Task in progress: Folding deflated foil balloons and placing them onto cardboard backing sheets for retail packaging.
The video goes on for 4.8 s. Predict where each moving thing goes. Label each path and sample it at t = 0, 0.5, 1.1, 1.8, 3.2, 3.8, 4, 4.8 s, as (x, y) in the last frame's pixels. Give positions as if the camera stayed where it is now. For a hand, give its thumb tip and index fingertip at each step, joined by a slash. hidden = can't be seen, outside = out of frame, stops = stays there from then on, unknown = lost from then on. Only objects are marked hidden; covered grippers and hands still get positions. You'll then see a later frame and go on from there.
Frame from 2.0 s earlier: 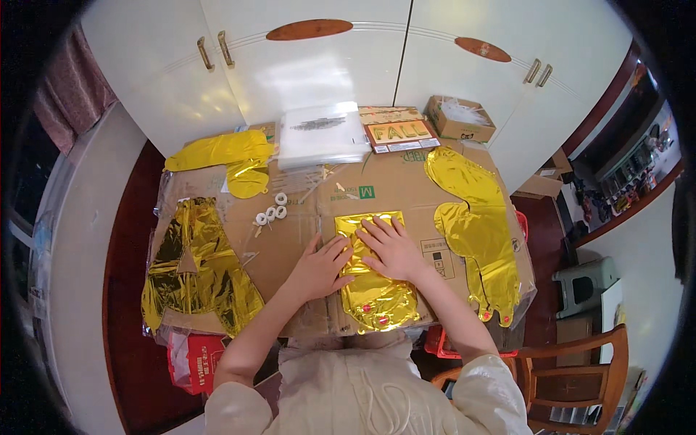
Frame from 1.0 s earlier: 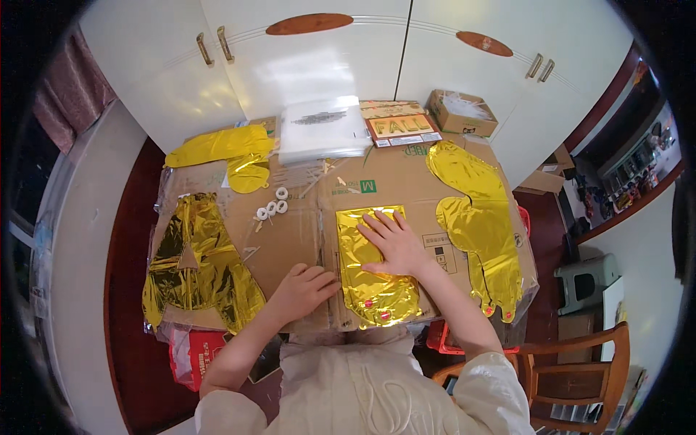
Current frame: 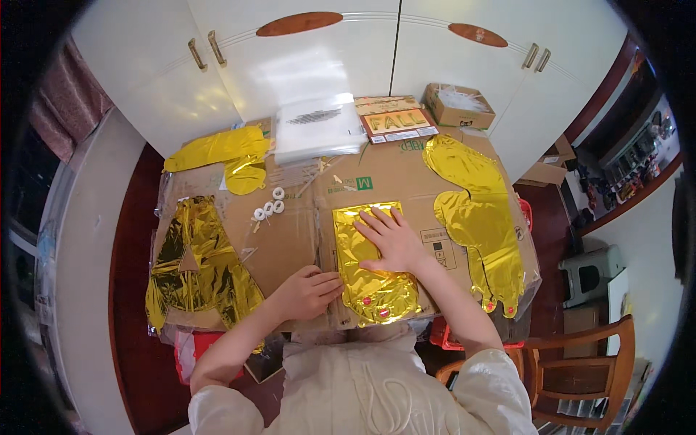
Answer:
left hand: (326, 300)/(342, 289) (327, 294)/(340, 283) (330, 295)/(343, 272) (341, 314)/(345, 284) (336, 283)/(352, 274) (344, 296)/(354, 291) (337, 305)/(348, 296) (337, 340)/(352, 319)

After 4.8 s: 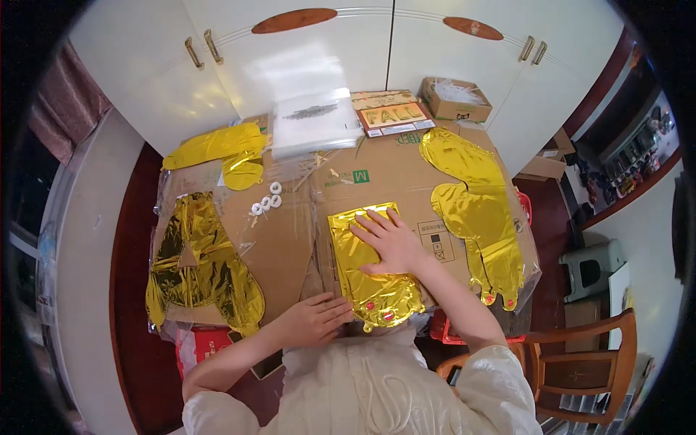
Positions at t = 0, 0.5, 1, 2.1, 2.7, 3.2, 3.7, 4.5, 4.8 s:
folded gold foil balloons: (374, 265) (377, 290) (379, 287) (374, 268) stops
left hand: (336, 335)/(350, 312) (347, 321)/(358, 303) (353, 320)/(362, 310) (351, 297)/(341, 283) (350, 293)/(334, 281) (349, 292)/(334, 283) (348, 292)/(339, 293) (350, 292)/(346, 293) (350, 293)/(346, 294)
right hand: (363, 269)/(355, 226) (369, 300)/(358, 256) (386, 286)/(371, 258) (410, 283)/(418, 265) (411, 281)/(422, 264) (412, 279)/(420, 268) (412, 277)/(417, 272) (413, 286)/(412, 268) (372, 291)/(372, 258)

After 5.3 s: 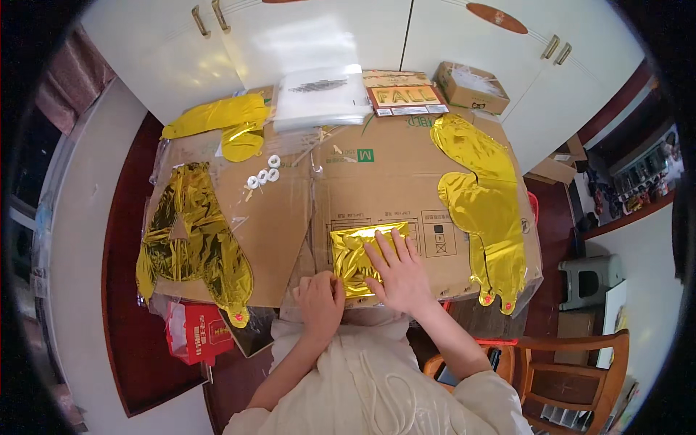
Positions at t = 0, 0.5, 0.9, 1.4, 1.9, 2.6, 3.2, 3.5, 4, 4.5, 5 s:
folded gold foil balloons: (371, 261) (372, 260) (372, 261) (372, 260) (373, 259) (374, 241) (372, 221) (369, 221) (368, 225) (376, 239) (377, 244)
left hand: (339, 283)/(333, 280) (384, 330)/(368, 288) (376, 330)/(360, 280) (366, 332)/(359, 279) (342, 311)/(352, 287) (337, 234)/(339, 228) (335, 208)/(342, 206) (341, 210)/(348, 203) (338, 214)/(348, 209) (349, 222)/(357, 222) (352, 227)/(364, 226)
right hand: (368, 279)/(369, 244) (369, 278)/(370, 243) (369, 278)/(371, 244) (367, 280)/(372, 245) (369, 306)/(368, 261) (409, 234)/(404, 233) (404, 213)/(399, 209) (404, 209)/(397, 207) (408, 188)/(402, 189) (341, 209)/(344, 201) (330, 206)/(337, 200)

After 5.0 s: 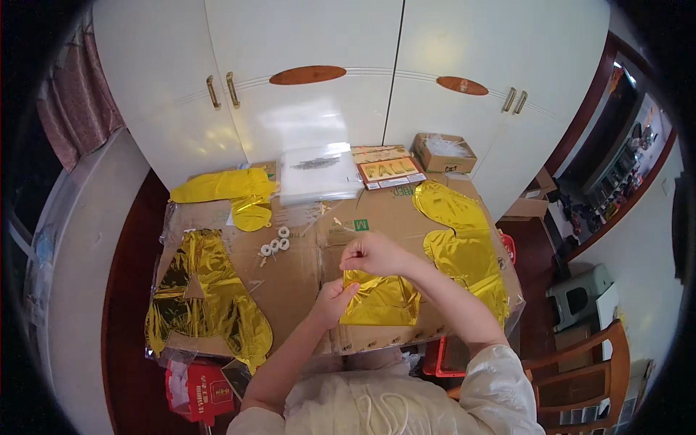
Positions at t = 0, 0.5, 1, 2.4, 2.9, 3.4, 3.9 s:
left hand: (357, 284)/(367, 283) (350, 283)/(360, 280) (346, 281)/(354, 278) (379, 306)/(367, 272) (373, 300)/(365, 272) (374, 304)/(354, 271) (364, 322)/(344, 270)
right hand: (341, 268)/(344, 263) (368, 267)/(368, 263) (395, 268)/(391, 262) (372, 297)/(375, 270) (372, 297)/(378, 268) (373, 300)/(390, 266) (365, 295)/(377, 259)

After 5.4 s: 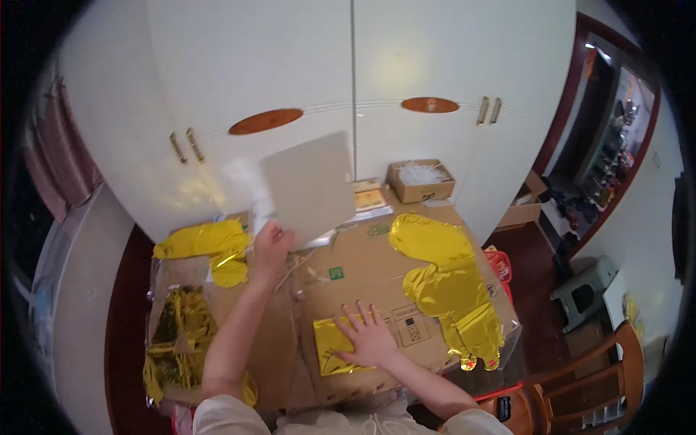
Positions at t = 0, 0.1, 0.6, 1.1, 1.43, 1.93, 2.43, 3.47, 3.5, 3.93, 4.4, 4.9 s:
folded gold foil balloons: (346, 344) (349, 342) (350, 340) (349, 342) (353, 344) (357, 335) (366, 348) (361, 346) stops
printed cardboard backing sheet: (309, 188) (273, 227) (289, 287) (317, 310) (326, 312) (324, 312) (324, 318) (353, 343) stops
left hand: (292, 231)/(291, 233) (275, 271)/(273, 271) (292, 327)/(293, 326) (281, 319)/(273, 317) (293, 319)/(280, 310) (290, 315)/(270, 303) (285, 322)/(275, 326) (328, 369)/(319, 363) (329, 366)/(320, 359) (341, 369)/(335, 346) (358, 364)/(342, 335) (365, 368)/(344, 335)
right hand: (336, 351)/(337, 316) (336, 351)/(337, 315) (337, 350)/(338, 312) (337, 351)/(337, 313) (344, 352)/(340, 314) (344, 342)/(339, 306) (357, 357)/(346, 319) unknown

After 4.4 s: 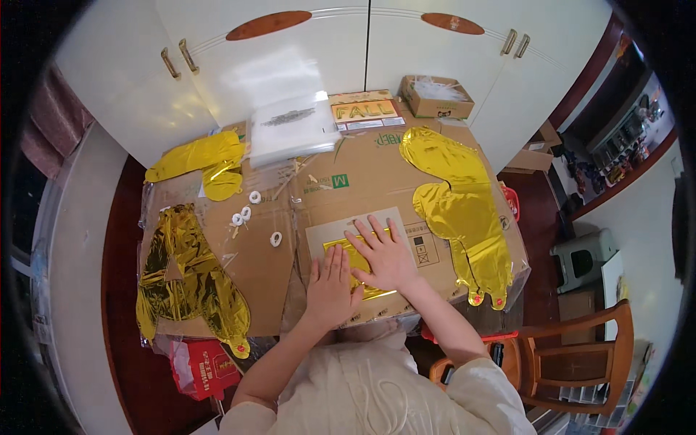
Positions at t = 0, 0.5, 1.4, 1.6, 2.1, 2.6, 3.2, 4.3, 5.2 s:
small white ribbon roll: (276, 239) (276, 239) (276, 239) (276, 239) (276, 239) (276, 239) (283, 253) (324, 307) (350, 290)
left hand: (359, 287)/(343, 253) (367, 292)/(346, 253) (364, 297)/(339, 246) (363, 298)/(338, 247) (363, 298)/(341, 248) (339, 275)/(327, 238) (286, 259)/(283, 249) (325, 297)/(330, 293) (344, 308)/(347, 294)
right hand: (353, 269)/(350, 231) (369, 273)/(376, 228) (391, 288)/(389, 230) (395, 293)/(390, 233) (399, 298)/(393, 238) (373, 302)/(361, 277) (375, 296)/(359, 274) (368, 298)/(355, 273) (375, 281)/(370, 262)

